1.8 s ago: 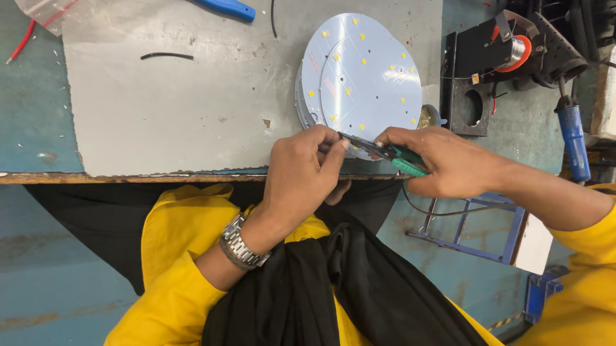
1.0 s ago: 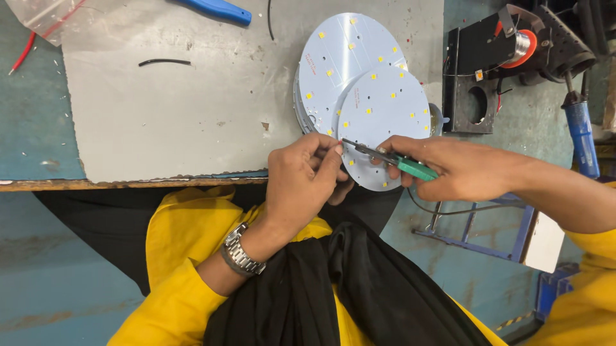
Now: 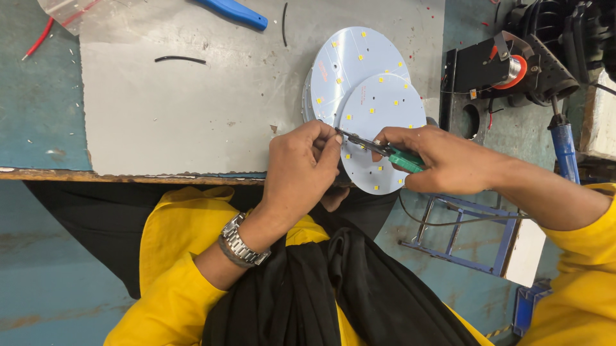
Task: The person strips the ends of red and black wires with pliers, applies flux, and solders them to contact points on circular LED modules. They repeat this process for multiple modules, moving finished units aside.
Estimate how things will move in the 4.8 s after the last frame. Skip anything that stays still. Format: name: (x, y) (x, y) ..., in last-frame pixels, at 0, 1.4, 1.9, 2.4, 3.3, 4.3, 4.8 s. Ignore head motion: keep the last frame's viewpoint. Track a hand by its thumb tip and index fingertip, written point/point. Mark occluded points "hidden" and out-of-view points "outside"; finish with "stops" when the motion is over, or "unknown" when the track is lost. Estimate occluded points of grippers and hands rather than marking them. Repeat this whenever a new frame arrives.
green-handled wire stripper: (390, 153) hidden (390, 43) stops
round LED board: (383, 134) (373, 140) (356, 123) (347, 122) (350, 118) (364, 107) (364, 107)
small blue flux cup: (431, 122) (431, 122) (431, 122) (431, 122) (431, 122) (423, 148) (347, 128)
short red wire: (338, 135) (318, 138) (295, 135) (284, 148) (285, 155) (292, 157) (310, 158)
left hand: (340, 138)/(337, 144) (320, 142)/(317, 148) (294, 141)/(293, 141) (284, 151)/(281, 149) (281, 160)/(279, 147) (288, 164)/(287, 154) (306, 167)/(306, 154)

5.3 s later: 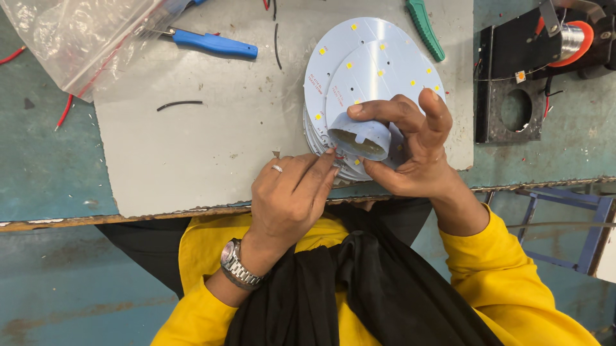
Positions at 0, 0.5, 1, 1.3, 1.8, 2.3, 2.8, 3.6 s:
round LED board: (384, 98) (384, 98) (384, 98) (384, 98) (384, 98) (384, 98) (386, 113) (385, 113)
small blue flux cup: (359, 137) (359, 138) (360, 138) (360, 140) (473, 94) (459, 98) stops
short red wire: (335, 160) (336, 158) (336, 155) (334, 156) (328, 154) (322, 152) (321, 158) (322, 161)
left hand: (333, 169)/(331, 150) (333, 169)/(331, 150) (332, 167)/(330, 150) (331, 167)/(327, 150) (326, 164)/(322, 151) (319, 159)/(315, 149) (318, 164)/(316, 154) (323, 166)/(315, 154)
right hand: (366, 152)/(425, 90) (365, 151)/(422, 93) (368, 152)/(421, 96) (369, 153)/(422, 97) (447, 116)/(553, 83) (426, 128)/(493, 100) (365, 154)/(386, 125) (363, 154)/(381, 123)

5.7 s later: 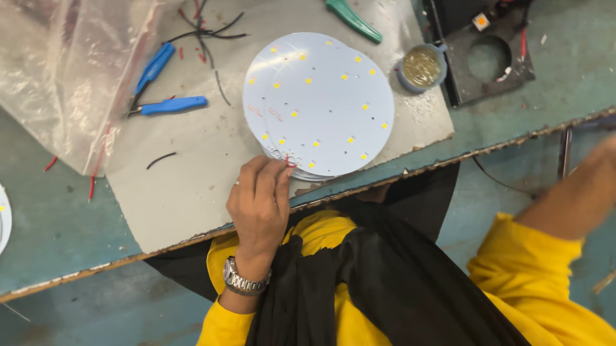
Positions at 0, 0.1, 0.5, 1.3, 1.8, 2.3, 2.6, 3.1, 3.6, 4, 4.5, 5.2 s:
blue soldering iron: hidden hidden (522, 104) (487, 106) (430, 118) (349, 82) (332, 82) (319, 82) (314, 95) (367, 96) (384, 124) (371, 116)
short red wire: (290, 162) (293, 163) (296, 162) (291, 157) (305, 159) (294, 153) (285, 146) (285, 144) (278, 153) stops
left hand: (288, 169)/(280, 163) (289, 167)/(282, 161) (290, 166)/(290, 165) (291, 161)/(292, 163) (299, 158)/(301, 162) (289, 153)/(291, 156) (282, 148)/(282, 148) (283, 145)/(284, 148) (276, 152)/(278, 158) (274, 155)/(279, 158) (275, 155)/(279, 158) (275, 150)/(280, 154)

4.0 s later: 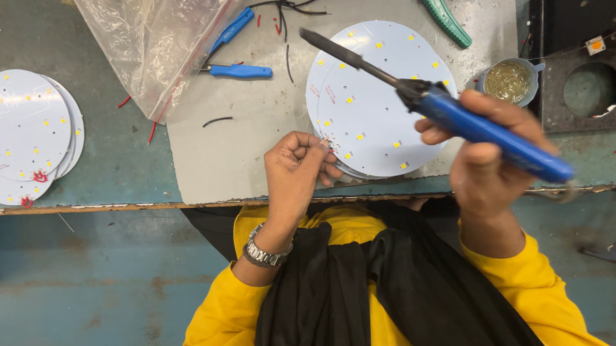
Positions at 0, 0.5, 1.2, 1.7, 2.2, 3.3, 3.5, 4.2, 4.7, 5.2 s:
blue soldering iron: (440, 106) (450, 138) (441, 128) (431, 129) (458, 125) (586, 141) (595, 152) (547, 150) (542, 142) (508, 157)
short red wire: (327, 144) (328, 144) (328, 140) (330, 142) (328, 140) (308, 151) (309, 151) (310, 149) (312, 151) (331, 143)
left hand: (323, 143)/(326, 148) (323, 143)/(326, 147) (324, 138)/(327, 144) (325, 138)/(327, 144) (324, 139)/(326, 143) (303, 144)/(305, 151) (303, 144)/(307, 151) (306, 143)/(311, 149) (306, 145)/(312, 152) (326, 141)/(330, 150)
right hand: (480, 157)/(476, 101) (491, 125)/(490, 127) (450, 112)/(450, 113) (436, 112)/(435, 113) (498, 104)/(488, 105) outside outside (577, 151)/(594, 154) (575, 140)/(558, 142) (568, 155)/(587, 151)

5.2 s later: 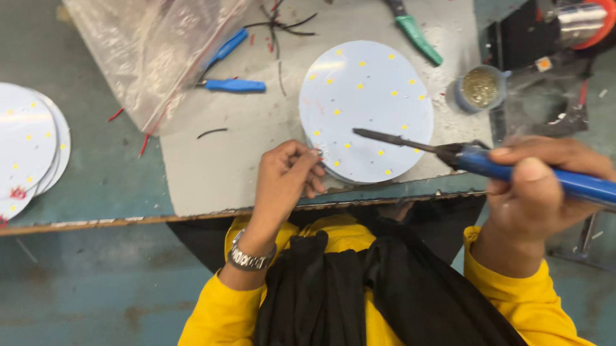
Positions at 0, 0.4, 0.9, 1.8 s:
blue soldering iron: (479, 161) (426, 154) (431, 151) (450, 171)
right hand: (529, 157)/(544, 153) (446, 144)/(442, 144) (460, 143)/(478, 128) (484, 163)/(483, 161)

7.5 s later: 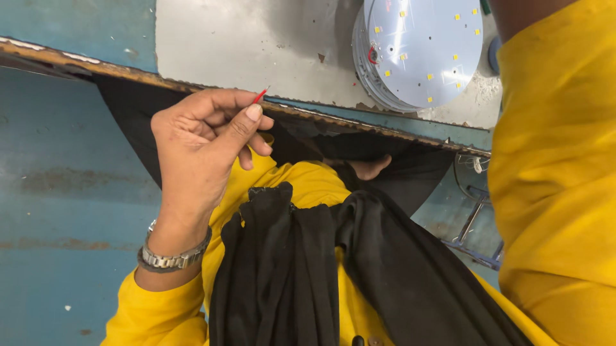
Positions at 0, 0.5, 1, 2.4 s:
short red wire: (259, 97) (232, 97) (261, 134) (273, 142)
left hand: (256, 109)/(259, 98) (225, 108)/(227, 105) (253, 139)/(257, 136) (269, 142)/(273, 136)

